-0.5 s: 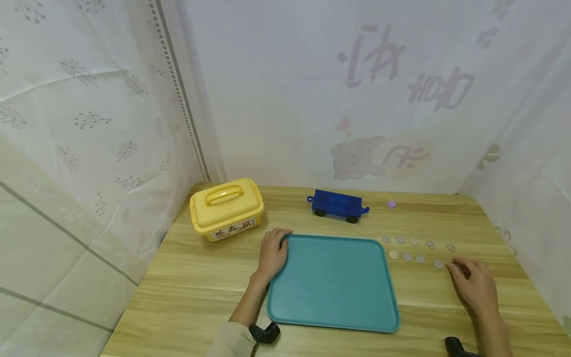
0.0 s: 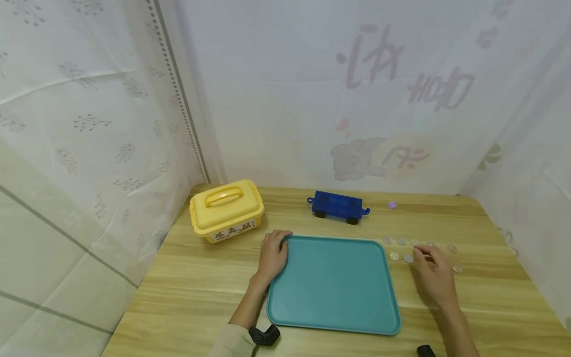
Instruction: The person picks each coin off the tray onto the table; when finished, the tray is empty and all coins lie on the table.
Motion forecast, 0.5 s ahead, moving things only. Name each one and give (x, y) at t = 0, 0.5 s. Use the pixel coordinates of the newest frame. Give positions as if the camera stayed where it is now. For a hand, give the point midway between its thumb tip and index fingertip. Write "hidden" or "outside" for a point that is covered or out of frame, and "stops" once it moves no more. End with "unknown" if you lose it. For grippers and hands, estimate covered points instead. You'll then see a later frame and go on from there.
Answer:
right hand: (411, 252) (367, 255)

